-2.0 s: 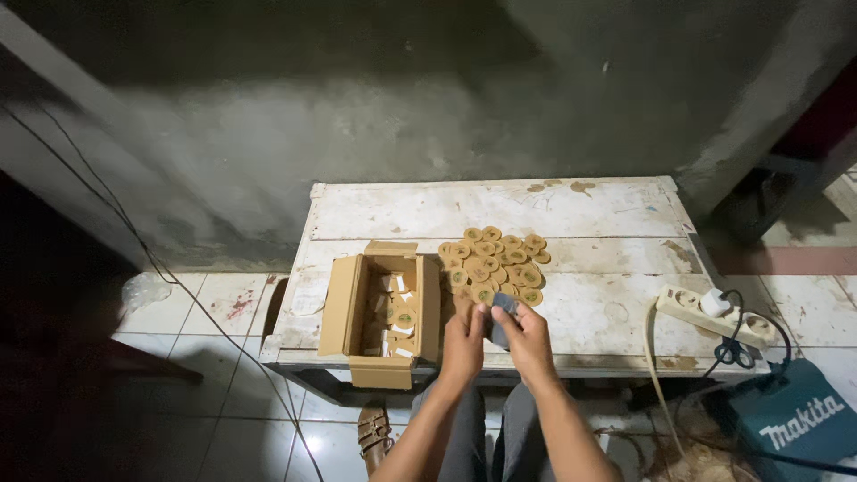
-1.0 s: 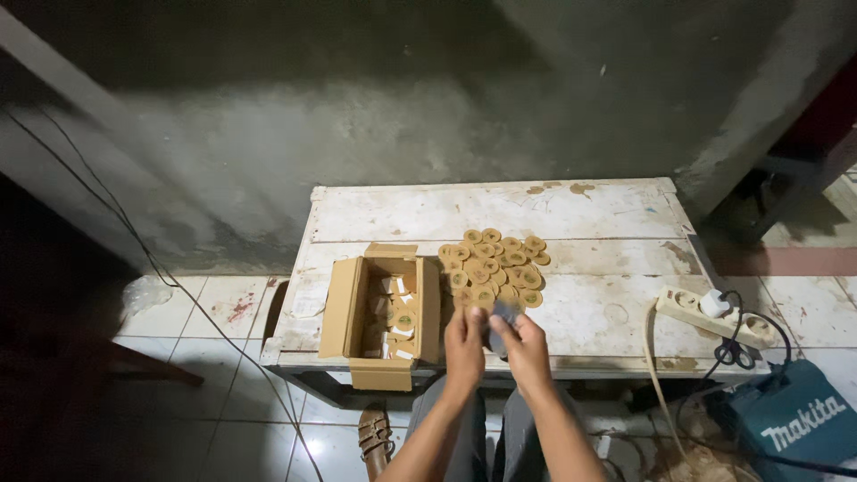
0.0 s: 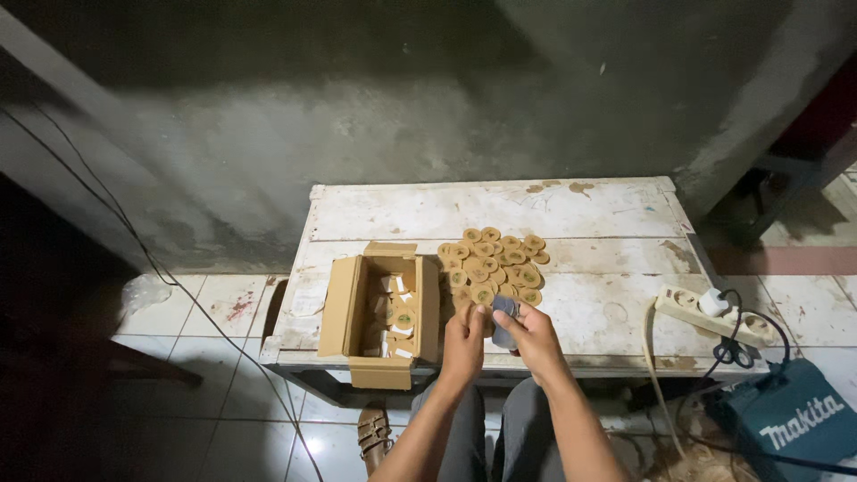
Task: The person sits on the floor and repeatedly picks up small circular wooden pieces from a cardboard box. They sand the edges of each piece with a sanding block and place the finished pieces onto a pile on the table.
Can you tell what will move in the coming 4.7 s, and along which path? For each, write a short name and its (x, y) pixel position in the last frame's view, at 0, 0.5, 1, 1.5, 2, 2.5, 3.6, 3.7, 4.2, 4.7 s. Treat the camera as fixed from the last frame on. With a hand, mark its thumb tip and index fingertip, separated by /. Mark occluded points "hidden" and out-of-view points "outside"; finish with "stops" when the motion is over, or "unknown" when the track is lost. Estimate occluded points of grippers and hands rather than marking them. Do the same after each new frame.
dark gray folded sandpaper: (505, 319) (504, 322) (507, 320) (509, 317) (510, 323) (512, 321) (505, 361) (503, 358) (503, 364) (484, 294)
round wooden disc: (487, 316) (485, 320) (489, 322) (492, 321) (492, 328) hidden (482, 328) (487, 331) (493, 342) hidden
left hand: (477, 303)/(483, 331) (475, 304)/(480, 327) (486, 312)/(490, 331) (497, 309)/(498, 332) (491, 306)/(491, 328) (502, 315)/(500, 336) (472, 313)/(476, 328) (475, 318)/(482, 324) (408, 333)/(399, 334) (410, 333)/(407, 338)
right hand: (497, 312)/(494, 311) (491, 312)/(487, 310) (494, 309)/(491, 320) (502, 308)/(499, 326) (492, 309)/(489, 320) (501, 306)/(499, 325) (498, 329)/(490, 340) (491, 333)/(487, 339) (502, 343)/(499, 345) (488, 280)/(490, 283)

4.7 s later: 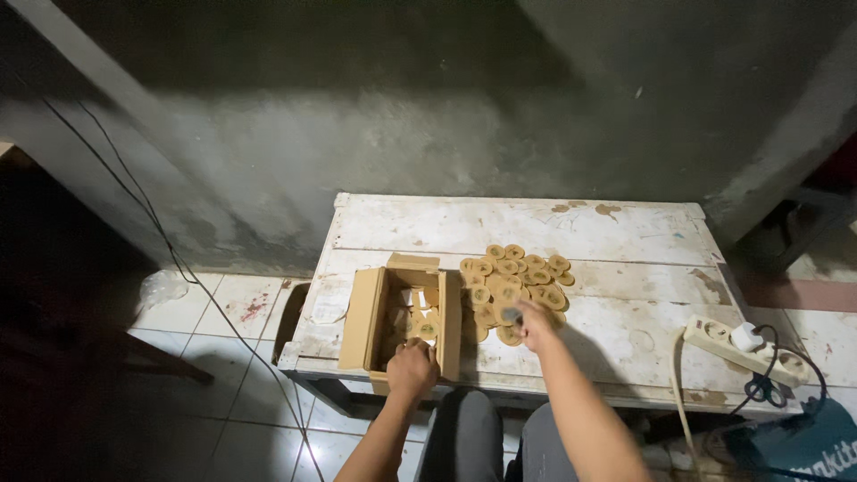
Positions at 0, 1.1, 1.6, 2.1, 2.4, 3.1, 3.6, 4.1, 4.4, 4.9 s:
dark gray folded sandpaper: (510, 315) (539, 386) (539, 390) (539, 388) (542, 384) (556, 382) (545, 368) (567, 364) (560, 364) (572, 365)
round wooden disc: hidden hidden (415, 332) (415, 325) (416, 326) (464, 325) (515, 355) (530, 350) (524, 347) (515, 349)
left hand: (434, 350)/(429, 354) (432, 350)/(430, 356) (421, 350)/(421, 337) (410, 330)/(397, 323) (412, 329)/(399, 317) (462, 329)/(455, 327) (521, 358)/(505, 372) (534, 359)/(529, 352) (530, 353)/(523, 355) (514, 346)/(512, 347)
right hand: (515, 300)/(517, 303) (540, 371)/(535, 364) (539, 374)/(533, 370) (540, 372)/(537, 369) (545, 372)/(544, 364) (545, 380)/(557, 371) (545, 356)/(551, 362) (547, 356)/(550, 345) (543, 361)/(548, 348) (569, 365)/(576, 369)

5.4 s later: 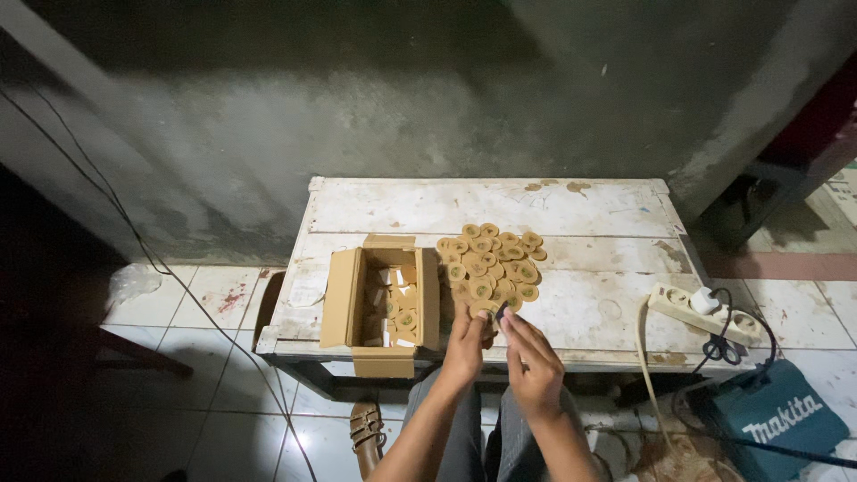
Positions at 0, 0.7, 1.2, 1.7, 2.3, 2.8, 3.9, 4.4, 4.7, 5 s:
dark gray folded sandpaper: (503, 313) (497, 317) (500, 318) (514, 329) (500, 309) (495, 310) hidden hidden hidden (496, 302)
left hand: (483, 314)/(484, 310) (483, 314)/(483, 312) (484, 314)/(486, 310) (492, 314)/(494, 308) (478, 308)/(474, 286) (480, 311)/(469, 285) (477, 307)/(464, 279) (486, 305)/(488, 310) (485, 298)/(492, 312) (475, 297)/(477, 320)
right hand: (515, 337)/(502, 321) (506, 338)/(494, 327) (511, 338)/(498, 326) (510, 336)/(510, 316) (505, 338)/(498, 311) (503, 346)/(499, 311) (506, 337)/(500, 311) (509, 322)/(501, 295) (506, 324)/(501, 295) (501, 330)/(495, 302)

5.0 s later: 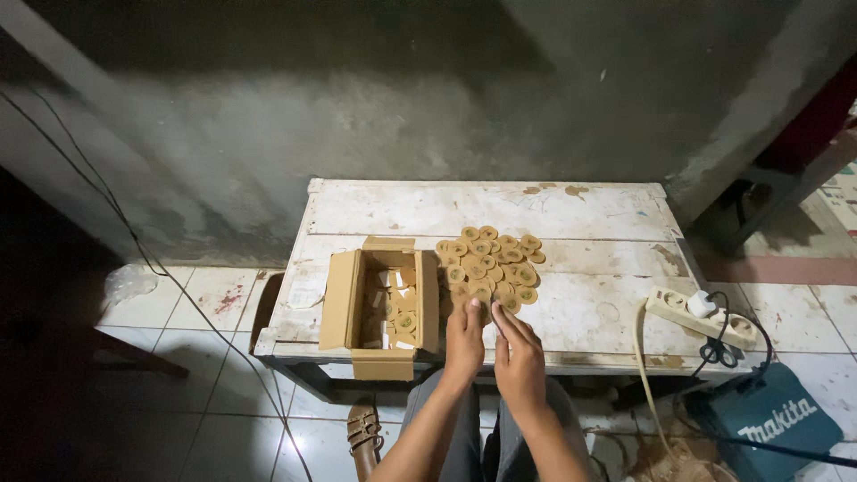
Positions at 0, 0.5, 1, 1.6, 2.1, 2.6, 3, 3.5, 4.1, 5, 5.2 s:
left hand: (473, 299)/(476, 322) (485, 301)/(494, 313) (476, 297)/(484, 308) (483, 299)/(479, 321) (476, 295)/(475, 316) (476, 299)/(481, 317) (472, 295)/(480, 319) stops

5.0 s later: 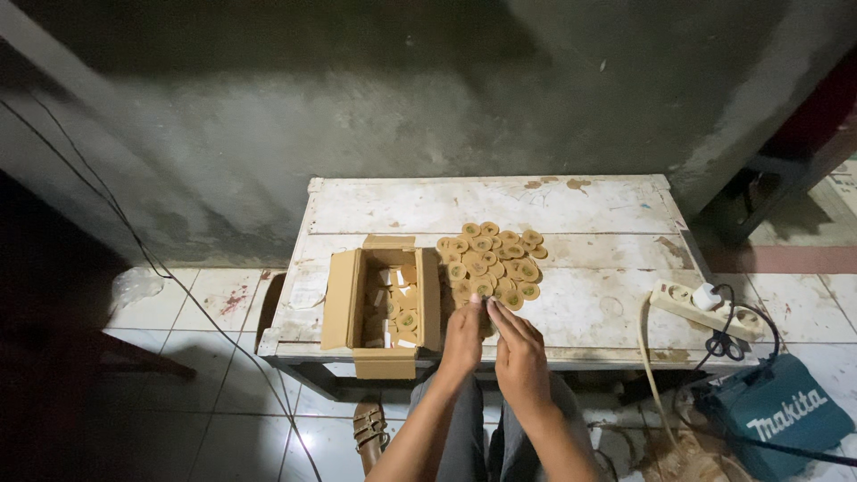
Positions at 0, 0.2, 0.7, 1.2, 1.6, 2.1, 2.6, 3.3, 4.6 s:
dark gray folded sandpaper: hidden (491, 297) (489, 293) (490, 294) (490, 302) (518, 311) (515, 311) (519, 306) (511, 310)
left hand: (476, 296)/(476, 325) (478, 293)/(480, 324) (490, 304)/(477, 321) (493, 307)/(485, 321) (487, 306)/(483, 320) (498, 308)/(495, 312) (489, 298)/(486, 315) (494, 299)/(489, 322) (490, 300)/(482, 300)
right hand: (505, 336)/(490, 302) (501, 332)/(489, 299) (500, 327)/(494, 293) (507, 329)/(496, 292) (501, 321)/(491, 299) (505, 303)/(503, 309) (501, 301)/(503, 312) (511, 300)/(508, 323) (496, 299)/(497, 300)

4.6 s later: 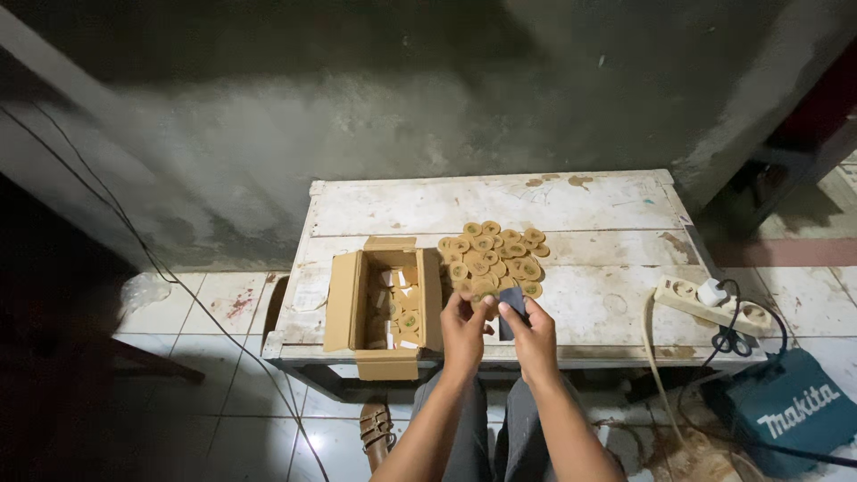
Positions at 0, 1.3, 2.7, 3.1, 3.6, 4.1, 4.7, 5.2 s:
left hand: (489, 299)/(481, 300) (494, 300)/(489, 309) (496, 299)/(498, 307) (496, 300)/(494, 312) (493, 301)/(487, 300) (500, 304)/(496, 290) stops
right hand: (495, 299)/(496, 299) (508, 300)/(505, 316) (505, 296)/(501, 308) (505, 301)/(504, 311) (508, 297)/(501, 305) (511, 294)/(510, 305) (510, 296)/(509, 309) (509, 301)/(508, 300)

